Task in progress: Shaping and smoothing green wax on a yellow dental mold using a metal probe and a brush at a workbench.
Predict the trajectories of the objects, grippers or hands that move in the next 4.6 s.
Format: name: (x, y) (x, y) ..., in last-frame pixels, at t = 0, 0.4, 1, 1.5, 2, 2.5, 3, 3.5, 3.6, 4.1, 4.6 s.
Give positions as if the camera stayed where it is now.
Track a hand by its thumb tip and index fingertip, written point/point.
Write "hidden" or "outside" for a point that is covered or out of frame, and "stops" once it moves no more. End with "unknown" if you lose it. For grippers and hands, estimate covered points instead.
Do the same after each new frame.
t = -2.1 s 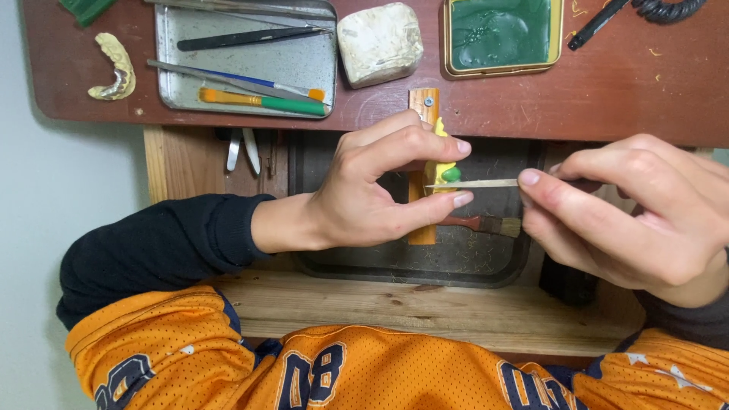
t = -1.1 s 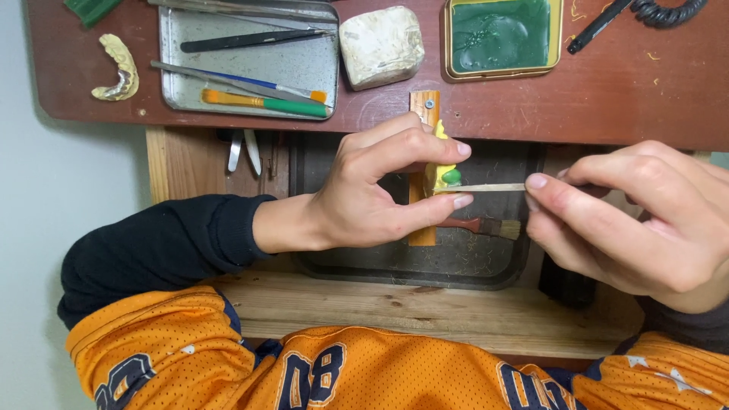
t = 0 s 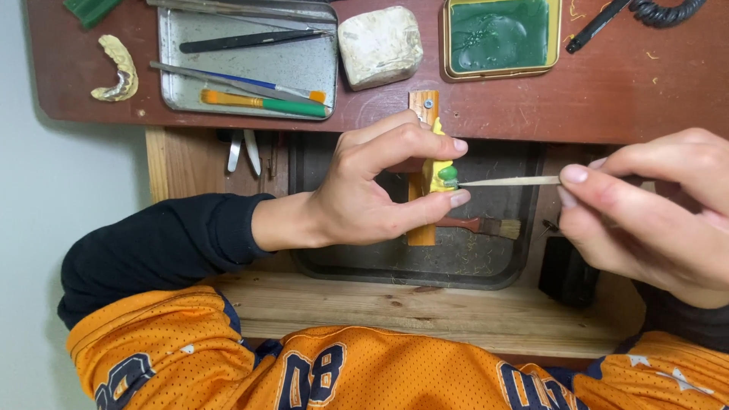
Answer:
yellow dental mold with green wax: (441, 167) (439, 166) (438, 166) (437, 166) (438, 164) (445, 153) (451, 157) (450, 162) (454, 164) (443, 181) (445, 183)
slim pointed metal probe: (535, 181) (516, 180) (504, 178) (505, 181) (611, 163) (550, 198) (469, 223) (506, 243) (554, 258) (605, 324) (693, 354)
red-handled bristle brush: (476, 225) (476, 225) (476, 225) (476, 225) (476, 225) (476, 225) (470, 226) (497, 249) (542, 262) (623, 307) (636, 300)
left hand: (465, 192)/(459, 155) (465, 192)/(459, 151) (462, 192)/(458, 151) (460, 194)/(457, 154) (456, 193)/(461, 146) (455, 185)/(471, 121) (457, 186)/(478, 125) (459, 187)/(483, 127) (462, 190)/(486, 133) (459, 199)/(485, 152) (457, 198)/(483, 153)
right hand: (560, 190)/(566, 169) (535, 180)/(541, 169) (523, 177)/(528, 169) (524, 176)/(528, 169) (600, 173)/(624, 140) (569, 210)/(567, 196) (478, 232)/(479, 208) (509, 254)/(528, 246) (536, 276)/(553, 265) (558, 236)/(585, 232) (577, 244)/(601, 235)

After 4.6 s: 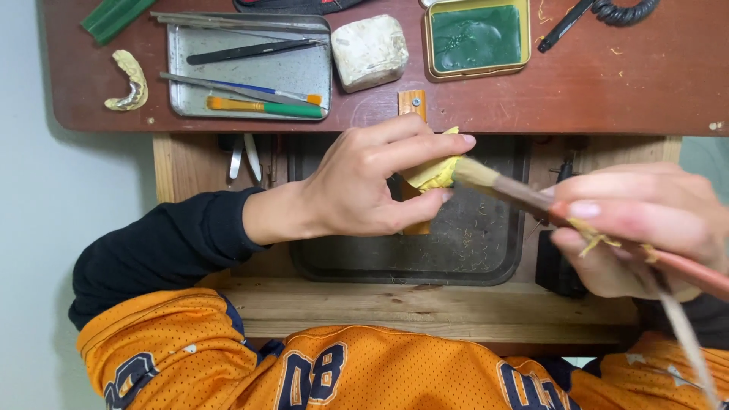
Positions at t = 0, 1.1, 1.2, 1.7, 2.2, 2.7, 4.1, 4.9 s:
yellow dental mold with green wax: (435, 171) (434, 169) (436, 170) (435, 171) (449, 175) (453, 195) (454, 213) (453, 213)
slim pointed metal probe: (672, 313) (616, 312) (672, 321) (603, 308) (479, 209) (610, 287) (623, 226) (620, 220)
red-handled bristle brush: (592, 228) (566, 224) (595, 231) (567, 234) (492, 191) (479, 153) stops
left hand: (447, 186)/(467, 140) (446, 186)/(469, 143) (446, 186)/(468, 143) (443, 184)/(467, 142) (433, 198)/(440, 159) (438, 220)/(448, 174) (444, 233)/(459, 195) (449, 234)/(460, 197)
right hand: (560, 222)/(580, 210) (546, 233)/(561, 217) (553, 234)/(562, 218) (533, 234)/(541, 221) (501, 182)/(499, 178) (509, 242)/(524, 210) (473, 225)/(484, 189) (475, 223)/(483, 187)

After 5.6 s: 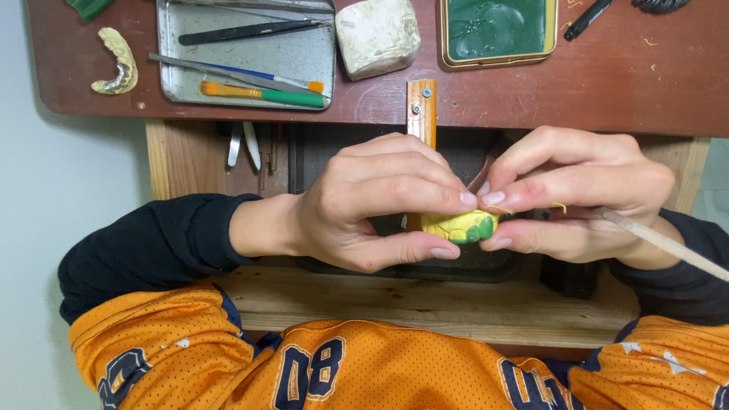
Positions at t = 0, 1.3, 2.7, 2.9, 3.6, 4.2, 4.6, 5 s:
yellow dental mold with green wax: (460, 223) (458, 221) (458, 179) (458, 182) (460, 202) stops
slim pointed metal probe: (640, 231) (639, 230) (586, 170) (594, 179) (612, 207) stops
left hand: (459, 253)/(467, 207) (460, 252)/(467, 205) (453, 197)/(464, 162) (453, 202)/(464, 166) (455, 228)/(466, 186) stops
right hand: (485, 238)/(492, 195) (484, 234)/(490, 194) (474, 191)/(483, 157) (474, 195)/(483, 160) (480, 216)/(487, 176) stops

